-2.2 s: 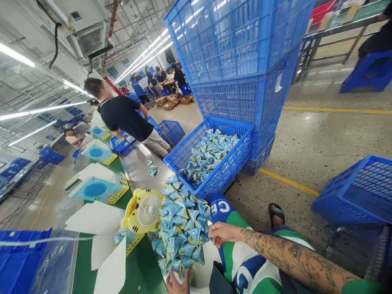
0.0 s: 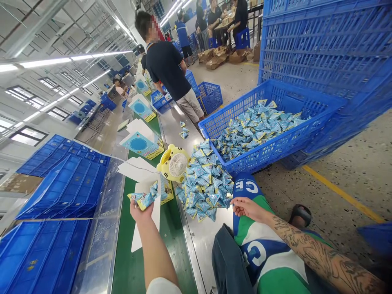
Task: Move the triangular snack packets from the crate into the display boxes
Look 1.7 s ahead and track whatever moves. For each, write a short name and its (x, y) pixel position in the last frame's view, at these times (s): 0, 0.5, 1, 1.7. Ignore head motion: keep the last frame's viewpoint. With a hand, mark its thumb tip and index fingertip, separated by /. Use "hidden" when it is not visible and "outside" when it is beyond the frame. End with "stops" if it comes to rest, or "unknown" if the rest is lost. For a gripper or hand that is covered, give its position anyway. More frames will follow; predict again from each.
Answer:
handful of blue triangular snack packets: (144, 197) (147, 195) (155, 200) (155, 200)
left hand: (134, 197)/(142, 191) (143, 193)/(142, 198) (141, 196)/(144, 196) (191, 208)/(185, 204)

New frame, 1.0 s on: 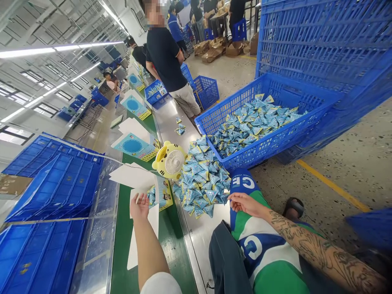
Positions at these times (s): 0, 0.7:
left hand: (137, 195)/(139, 195) (188, 205)/(182, 201)

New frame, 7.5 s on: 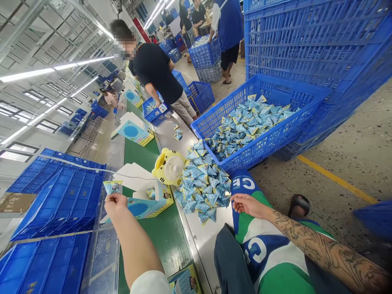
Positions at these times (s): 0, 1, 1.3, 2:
handful of blue triangular snack packets: (113, 188) (156, 204) stops

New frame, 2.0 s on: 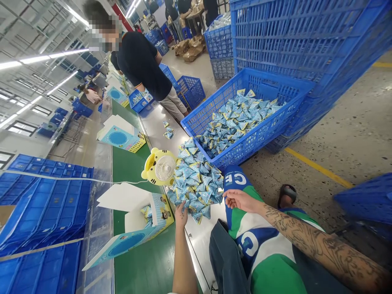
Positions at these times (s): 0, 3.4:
left hand: (186, 206)/(184, 202) (181, 220)/(181, 221)

